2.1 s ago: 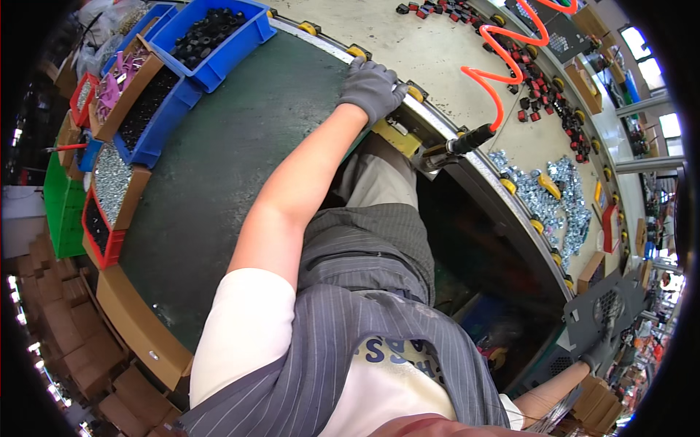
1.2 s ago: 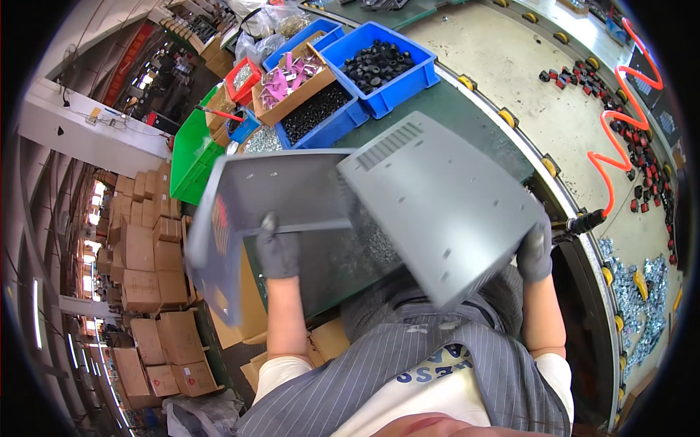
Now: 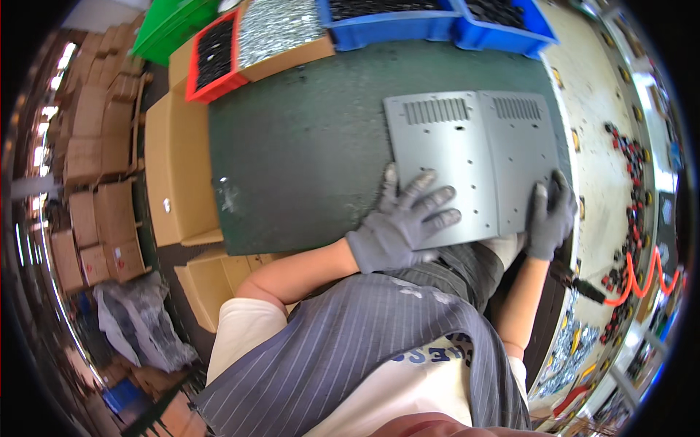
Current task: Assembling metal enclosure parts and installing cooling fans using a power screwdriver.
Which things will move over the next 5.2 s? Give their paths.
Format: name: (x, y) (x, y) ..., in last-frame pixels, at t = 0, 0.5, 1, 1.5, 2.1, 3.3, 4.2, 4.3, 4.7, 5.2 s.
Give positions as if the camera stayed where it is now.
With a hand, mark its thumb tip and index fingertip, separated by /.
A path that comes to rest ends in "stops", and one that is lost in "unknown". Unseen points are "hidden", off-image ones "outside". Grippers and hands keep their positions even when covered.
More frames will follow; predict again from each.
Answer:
small dark screw: hidden (306, 78) (327, 92) (344, 128) hidden hidden hidden hidden hidden hidden
left hand: (437, 256)/(455, 211) (306, 79)/(302, 65) (318, 83)/(325, 75) (346, 132)/(344, 110) (411, 105)/(426, 71) (404, 124)/(419, 101) (408, 117)/(418, 98) (408, 120)/(420, 99) (463, 174)/(479, 105) (469, 157)/(484, 136)
right hand: (542, 187)/(558, 173) (548, 184)/(563, 173) (552, 176)/(563, 167) (553, 178)/(564, 169) (559, 156)/(574, 142) (470, 19)/(473, 11) (495, 45)/(483, 31) (484, 104)/(475, 86) (470, 181)/(488, 120) (490, 185)/(527, 136)

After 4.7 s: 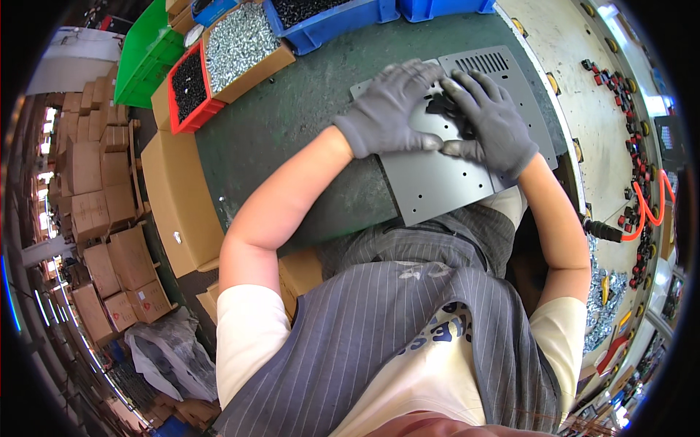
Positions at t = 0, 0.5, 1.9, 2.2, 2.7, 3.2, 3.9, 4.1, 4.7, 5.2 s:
pneumatic screwdriver: (593, 227) (593, 227) hidden (582, 227) (631, 233) (610, 108) (603, 94) (599, 90) stops
handful of silver screws: hidden hidden hidden hidden hidden hidden hidden hidden (230, 40) (219, 71)
left hand: (441, 140)/(439, 69) (444, 123)/(454, 99) (518, 275)/(608, 229) (501, 423)/(565, 419) outside/(529, 436) (494, 381)/(540, 363) (250, 28)/(237, 21) (260, 37)/(245, 30) (225, 28)/(231, 27) (206, 55)/(213, 47)
right hand: (451, 145)/(452, 81) (473, 145)/(498, 88) (562, 225)/(570, 210) (559, 225)/(569, 210) (626, 215)/(643, 213) (598, 90)/(616, 81) (585, 92)/(590, 78) (580, 90)/(588, 76) (575, 89)/(585, 76) (579, 84)/(591, 77)

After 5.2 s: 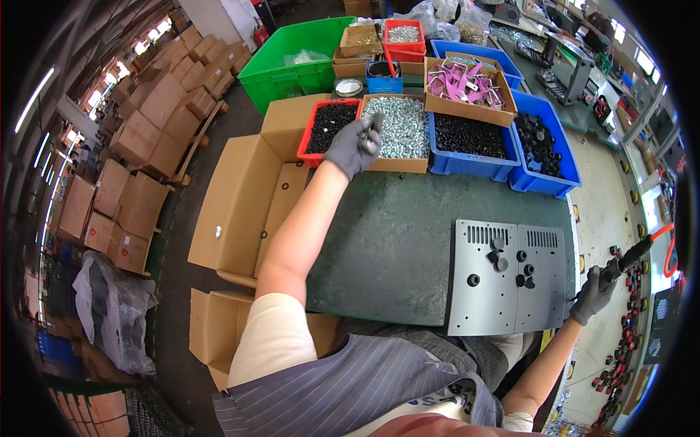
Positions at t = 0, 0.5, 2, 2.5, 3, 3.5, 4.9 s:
pneumatic screwdriver: (614, 269) (589, 301) (585, 305) (599, 281) (599, 232) (556, 194) (597, 308)
round black rubber foot: (498, 244) (498, 244) (498, 244) (491, 241) (504, 235) (507, 237) (512, 237)
handful of silver screws: (369, 140) (431, 258) (483, 308) hidden hidden hidden (484, 290)
left hand: (368, 120)/(377, 118) (441, 234)/(457, 236) (504, 289)/(510, 294) (492, 239)/(492, 235) (507, 240)/(507, 226) (509, 241)/(506, 229) (501, 267)/(510, 275)
right hand: (600, 266)/(610, 262) (596, 312)/(602, 263) (590, 306)/(589, 276) (601, 282)/(599, 251) (586, 230)/(587, 209) (532, 201)/(538, 185) (588, 314)/(607, 274)

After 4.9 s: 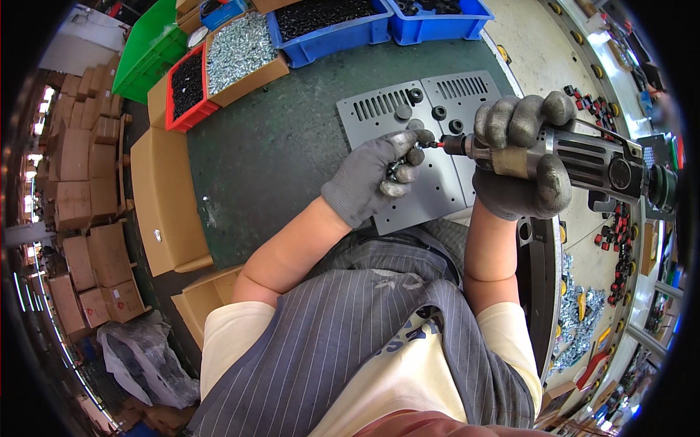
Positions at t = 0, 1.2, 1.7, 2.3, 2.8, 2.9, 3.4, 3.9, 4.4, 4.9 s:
pneumatic screwdriver: (563, 160) (560, 149) (539, 129) (436, 30) (358, 31) (350, 33) (447, 54) (547, 146) (570, 161) (574, 163)
round black rubber foot: (415, 126) (398, 114) (374, 107) (346, 107) (349, 114) stops
handful of silver screws: (394, 169) hidden hidden hidden hidden hidden (310, 134) (395, 176) (437, 187) (432, 170)
left hand: (404, 135)/(423, 140) (408, 110)/(408, 99) (368, 99)/(366, 98) (351, 113)/(350, 96) (357, 119)/(354, 108) (357, 120)/(354, 110) (313, 108)/(328, 104) (403, 134)/(418, 169) (450, 149)/(447, 191) (442, 137)/(451, 151)
right hand: (549, 171)/(560, 101) (568, 154)/(553, 106) (542, 136)/(525, 84) (406, 43)/(399, 20) (327, 64)/(329, 46) (324, 63)/(324, 44) (416, 71)/(404, 21) (536, 160)/(538, 88) (577, 176)/(567, 114) (575, 175)/(575, 120)

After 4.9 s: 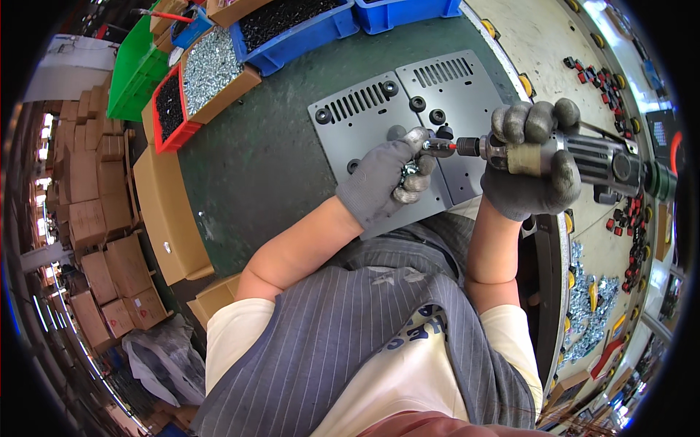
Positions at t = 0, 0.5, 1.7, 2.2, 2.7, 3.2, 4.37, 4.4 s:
pneumatic screwdriver: (567, 158) (575, 122) outside (538, 91) (575, 166) (603, 183) (530, 7) (526, 5)
round black rubber foot: (417, 104) (417, 104) (415, 79) stops
round black rubber foot: (436, 116) (436, 116) (436, 116) (436, 116) (436, 116) (436, 116) (471, 65) (471, 66)
handful of silver screws: (409, 170) hidden (338, 127) (359, 149) (402, 169) (434, 169) hidden hidden
left hand: (416, 133)/(429, 147) (418, 114)/(413, 100) (344, 100)/(364, 93) (361, 113)/(379, 108) (412, 131)/(435, 139) (452, 136)/(469, 142) (479, 74)/(472, 63) (479, 74)/(472, 62)
right hand: (568, 174)/(567, 104) (573, 121)/(565, 72) (406, 14)/(404, 1) (514, 102)/(502, 21) (572, 183)/(578, 97) (605, 206)/(610, 130) (496, 13)/(501, 0) (494, 12)/outside

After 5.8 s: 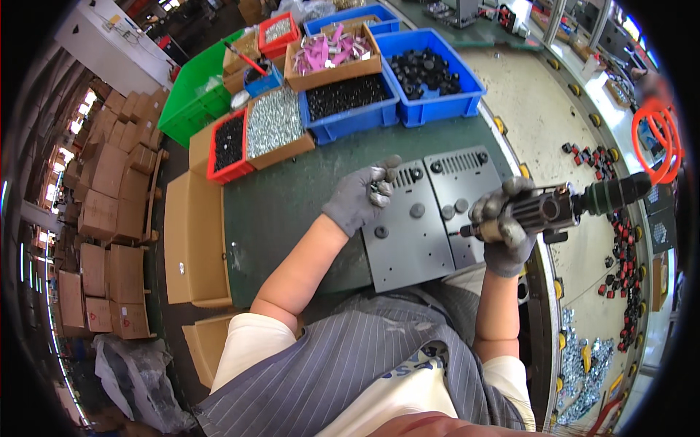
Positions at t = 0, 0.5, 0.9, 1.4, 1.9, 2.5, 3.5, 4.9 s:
pneumatic screwdriver: (541, 213) (517, 227) (516, 218) (557, 223) (594, 256) (580, 217) (558, 240) (550, 257)
round black rubber foot: (447, 212) (447, 212) (447, 212) (447, 212) (447, 212) (447, 212) hidden (462, 260)
round black rubber foot: (462, 205) (462, 205) (462, 205) (462, 205) (462, 195) (512, 240) hidden hidden
handful of silver screws: (374, 189) (394, 227) (401, 240) hidden hidden hidden (424, 240) hidden
left hand: (382, 169)/(396, 161) (402, 205)/(420, 208) (411, 213)/(426, 220) (448, 222)/(452, 224) (469, 191)/(463, 181) (512, 247)/(513, 235) (443, 213)/(457, 216) (459, 263)/(462, 250)
right hand: (505, 228)/(510, 181) (513, 239)/(518, 176) (516, 229)/(523, 169) (564, 231)/(557, 186) (595, 260)/(598, 217) (556, 218)/(562, 195) (556, 250)/(559, 194) (537, 259)/(547, 219)

